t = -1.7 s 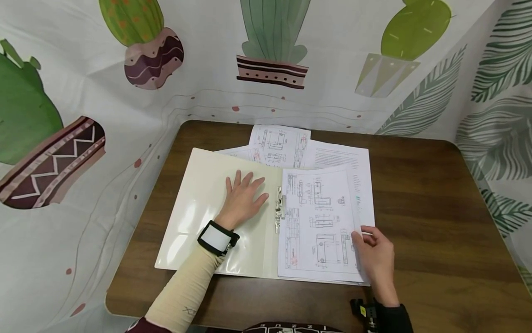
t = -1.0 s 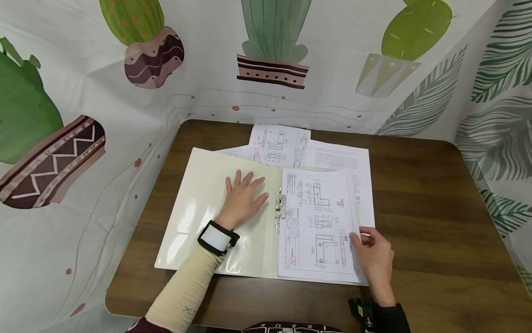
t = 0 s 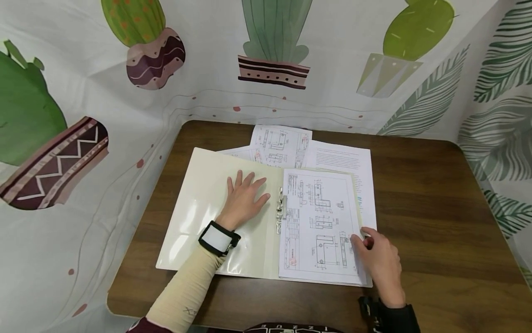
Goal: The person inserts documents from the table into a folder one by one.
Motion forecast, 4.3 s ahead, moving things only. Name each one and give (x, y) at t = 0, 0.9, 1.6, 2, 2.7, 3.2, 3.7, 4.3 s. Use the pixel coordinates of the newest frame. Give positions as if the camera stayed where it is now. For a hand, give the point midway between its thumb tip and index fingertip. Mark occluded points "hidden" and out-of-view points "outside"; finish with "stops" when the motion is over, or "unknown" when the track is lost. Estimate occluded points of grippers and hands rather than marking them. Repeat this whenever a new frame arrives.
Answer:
technical drawing sheet: (322, 226) (331, 235) stops
left hand: (263, 188) (262, 185) (251, 157) (248, 151) (250, 134) (253, 135) (254, 129) (258, 118)
right hand: (354, 233) (360, 196) (324, 204) (318, 210) (319, 214) unknown

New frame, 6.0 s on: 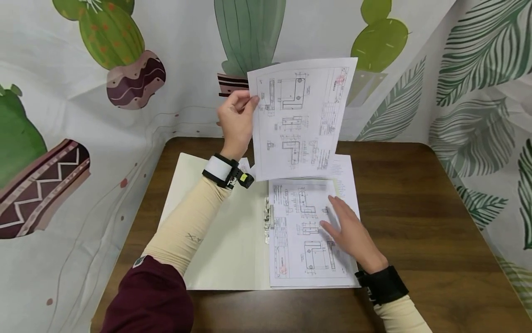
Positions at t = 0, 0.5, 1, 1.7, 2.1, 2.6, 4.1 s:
technical drawing sheet: (299, 120) (314, 146) (326, 177) (330, 194) (323, 205) (316, 216) (306, 229)
left hand: (254, 96) (269, 118) (284, 144) (270, 161) (251, 176) (242, 190) unknown
right hand: (322, 210) (352, 188) (353, 184) (356, 196) (349, 205) (338, 213) (329, 223)

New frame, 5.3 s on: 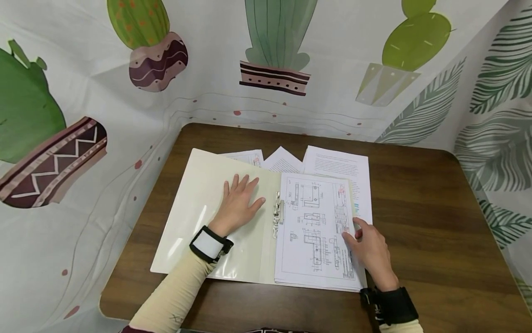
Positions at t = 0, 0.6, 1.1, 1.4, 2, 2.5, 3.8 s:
technical drawing sheet: (247, 157) (247, 157) (247, 157) (247, 157) (247, 157) (247, 157) (231, 163)
right hand: (345, 228) (345, 228) (354, 219) (360, 208) (358, 207) (354, 204) (344, 208)

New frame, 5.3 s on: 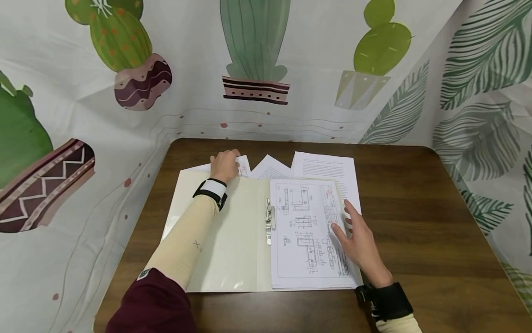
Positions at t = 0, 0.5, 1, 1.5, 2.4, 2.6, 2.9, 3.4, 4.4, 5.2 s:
technical drawing sheet: (226, 168) (224, 166) (224, 152) (228, 143) (254, 138) (268, 143) (286, 161) (284, 201) (290, 232) (310, 214)
left hand: (237, 160) (232, 153) (219, 128) (205, 109) (239, 98) (243, 98) (249, 105) (275, 140) (296, 170) (281, 146)

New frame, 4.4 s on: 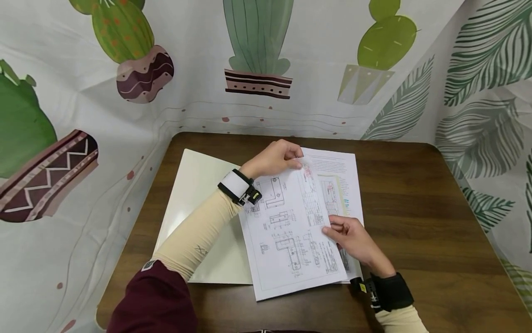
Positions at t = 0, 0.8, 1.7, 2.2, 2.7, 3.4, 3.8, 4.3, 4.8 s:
technical drawing sheet: (291, 227) (312, 209) (320, 210) (320, 215) (313, 220) (310, 224) stops
left hand: (298, 165) (283, 141) (251, 170) (247, 180) (246, 181) unknown
right hand: (316, 227) (339, 213) (347, 214) (344, 216) (340, 219) (336, 223) stops

